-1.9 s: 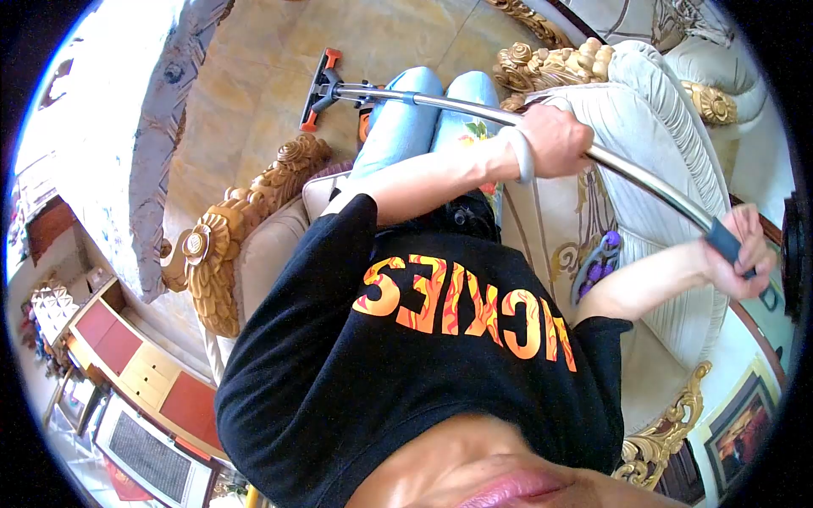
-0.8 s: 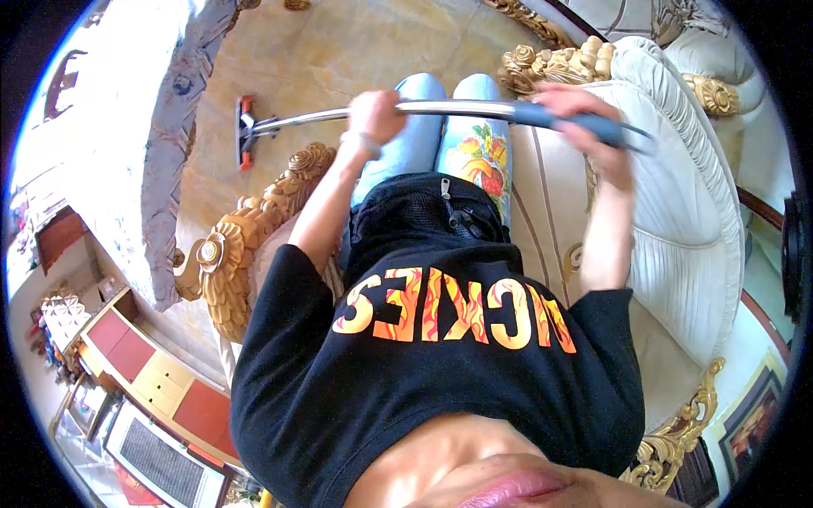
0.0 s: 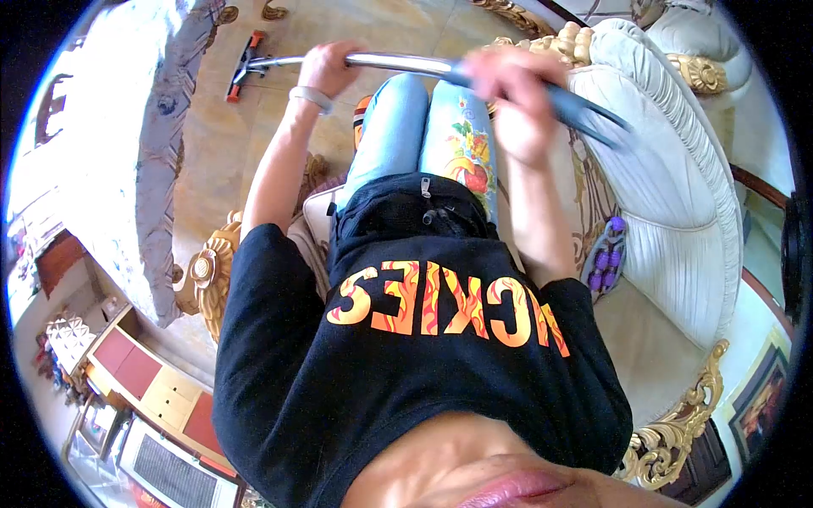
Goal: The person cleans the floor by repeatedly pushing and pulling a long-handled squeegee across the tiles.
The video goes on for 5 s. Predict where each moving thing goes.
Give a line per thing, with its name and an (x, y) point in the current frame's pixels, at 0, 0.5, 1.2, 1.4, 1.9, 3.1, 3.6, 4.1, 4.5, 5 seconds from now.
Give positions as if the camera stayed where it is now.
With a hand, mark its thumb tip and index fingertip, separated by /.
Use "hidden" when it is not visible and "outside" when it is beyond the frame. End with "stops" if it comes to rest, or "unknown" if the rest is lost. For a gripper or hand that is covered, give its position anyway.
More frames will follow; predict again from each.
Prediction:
long-handled metal squeegee mop: (387, 61) (389, 95) (488, 132) (411, 90) (366, 105) (467, 146) (362, 110) (338, 114) (472, 135) (472, 128)
left hand: (357, 61)/(361, 51) (369, 93)/(356, 89) (480, 138)/(491, 126) (379, 82)/(388, 71) (339, 99)/(332, 94) (425, 129)/(415, 128) (285, 101)/(279, 97) (325, 109)/(323, 102) (543, 182)/(532, 164) (464, 134)/(479, 122)
right hand: (511, 71)/(502, 76) (484, 159)/(480, 135) (714, 360)/(716, 317) (576, 150)/(576, 161) (463, 143)/(473, 142) (763, 379)/(762, 351) (469, 170)/(496, 161) (415, 165)/(408, 138) (744, 338)/(728, 321) (709, 330)/(695, 300)

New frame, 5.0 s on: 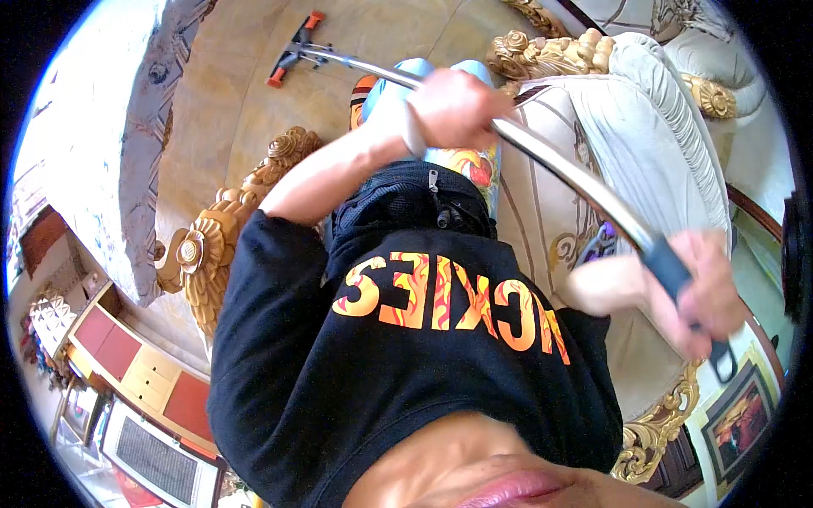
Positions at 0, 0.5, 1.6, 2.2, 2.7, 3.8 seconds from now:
long-handled metal squeegee mop: (506, 128) (317, 82) (376, 62) (410, 97) (567, 158) (333, 125)
left hand: (487, 130)/(504, 119) (297, 73)/(294, 69) (359, 66)/(352, 62) (395, 97)/(384, 94) (561, 161)/(560, 147) (292, 141)/(270, 115)
right hand: (706, 354)/(697, 325) (376, 142)/(374, 117) (526, 56)/(522, 62) (580, 146)/(570, 125) (694, 418)/(700, 377) (229, 340)/(184, 342)

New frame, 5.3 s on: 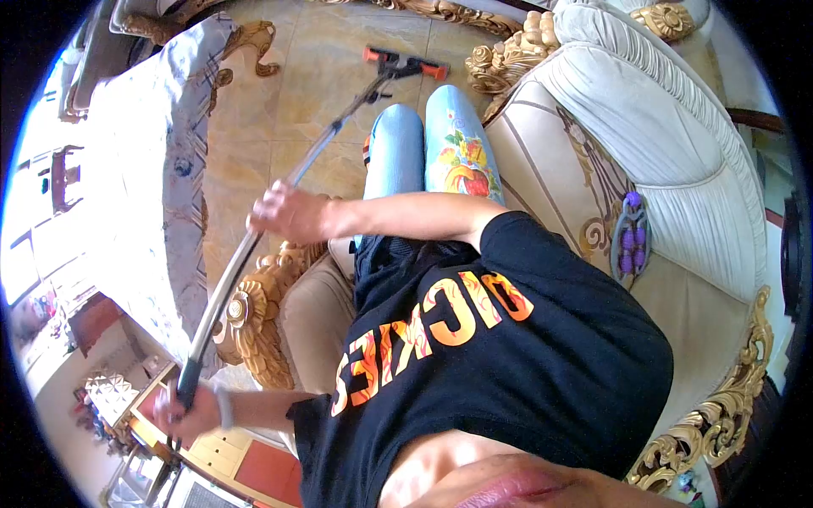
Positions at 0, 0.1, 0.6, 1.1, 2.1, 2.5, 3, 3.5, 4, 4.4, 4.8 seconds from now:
long-handled metal squeegee mop: (277, 203) (273, 226) (307, 173) (316, 168) (306, 141) (269, 222) (253, 219) (353, 117) (540, 116) (520, 107) (387, 146)
left hand: (156, 412)/(170, 420) (157, 448)/(164, 450) (191, 352)/(199, 350) (179, 364)/(187, 362) (255, 302)/(248, 292) (193, 492)/(202, 483) (195, 444)/(203, 448) (430, 213)/(405, 194) (511, 116)/(505, 89) (476, 103)/(478, 95) (310, 157)/(299, 145)
right hand: (269, 226)/(253, 222) (259, 263)/(246, 256) (293, 188)/(290, 180) (314, 179)/(299, 171) (314, 125)/(310, 117) (263, 250)/(261, 239) (258, 204)/(260, 199) (337, 140)/(337, 119) (763, 323)/(757, 256) unknown

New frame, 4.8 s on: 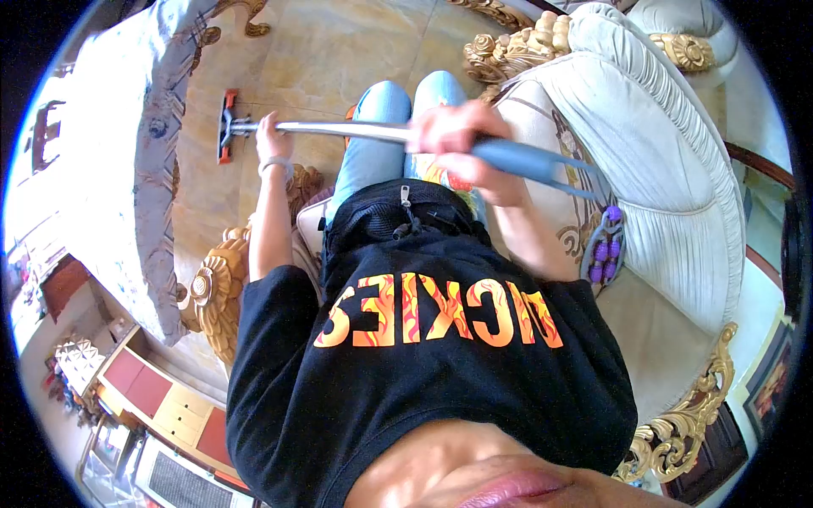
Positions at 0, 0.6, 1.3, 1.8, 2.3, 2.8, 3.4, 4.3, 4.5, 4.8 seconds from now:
long-handled metal squeegee mop: (368, 131) (451, 121) (377, 85) (260, 100) (456, 115) (294, 101) (299, 119) (251, 162) (251, 178) (353, 120)
left hand: (288, 128)/(277, 115) (398, 117)/(397, 104) (339, 80)/(337, 72) (283, 98)/(279, 90) (441, 115)/(435, 106) (267, 123)/(253, 118) (291, 128)/(279, 116) (246, 174)/(237, 182) (247, 187)/(235, 194) (345, 129)/(343, 121)
right hand: (448, 162)/(460, 153) (704, 215)/(689, 194) (707, 238)/(687, 215) (315, 118)/(309, 107) unknown

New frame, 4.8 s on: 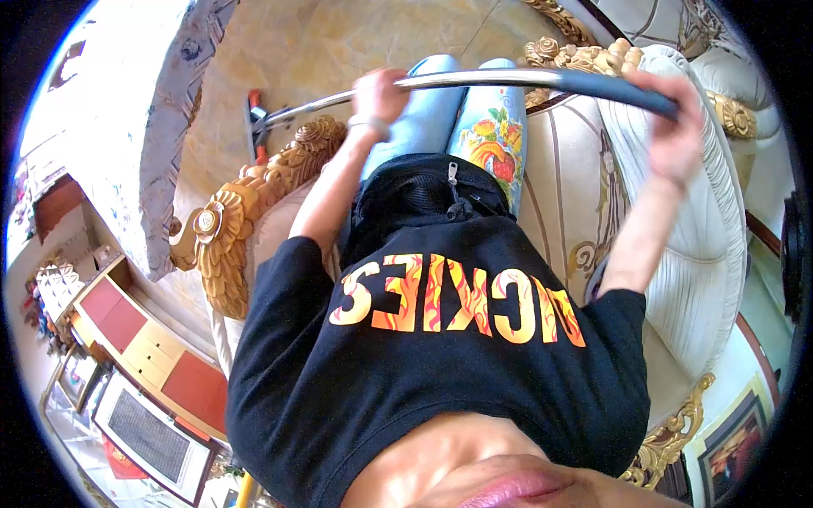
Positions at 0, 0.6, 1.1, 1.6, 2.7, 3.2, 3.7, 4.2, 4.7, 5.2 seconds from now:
long-handled metal squeegee mop: (432, 80) (526, 102) (326, 54) (552, 106) (398, 61) (563, 120) (553, 72) (561, 115) (524, 128) (486, 109)
left hand: (407, 88)/(405, 80) (488, 97)/(500, 88) (334, 60)/(326, 42) (517, 95)/(521, 83) (374, 59)/(373, 51) (620, 191)/(624, 180) (515, 61)/(521, 53) (504, 65)/(494, 65) (481, 77)/(473, 79) (476, 85)/(468, 82)
right hand: (692, 108)/(665, 88) (754, 336)/(738, 315) (382, 99)/(380, 86) (770, 351)/(763, 315) (533, 119)/(531, 118) unknown

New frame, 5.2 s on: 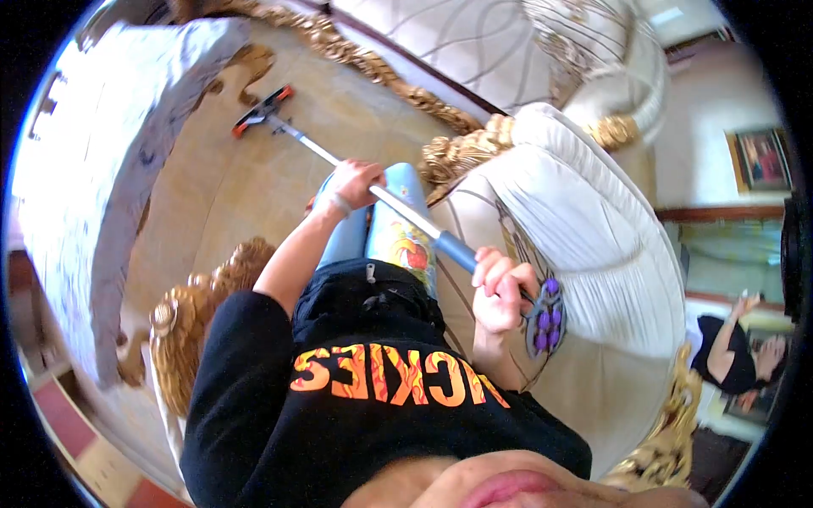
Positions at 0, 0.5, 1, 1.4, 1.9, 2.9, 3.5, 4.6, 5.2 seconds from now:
long-handled metal squeegee mop: (387, 198) (381, 180) (388, 158) (387, 169) (432, 183) (257, 189) (385, 188) (387, 196) (299, 164)
left hand: (380, 187)/(374, 185) (380, 176)/(376, 173) (378, 159)/(373, 154) (358, 157)/(356, 150) (370, 157)/(357, 158) (250, 185)/(242, 177) (456, 206)/(447, 193) (423, 205)/(412, 201) (287, 171)/(285, 166)
right hand: (509, 280)/(505, 288) (520, 260)/(515, 270) (531, 227)/(525, 237) (520, 247)/(513, 258) (618, 265)/(613, 273) (326, 229)/(333, 221) (700, 223)/(689, 220) (647, 194)/(638, 201) (423, 146)/(413, 155)

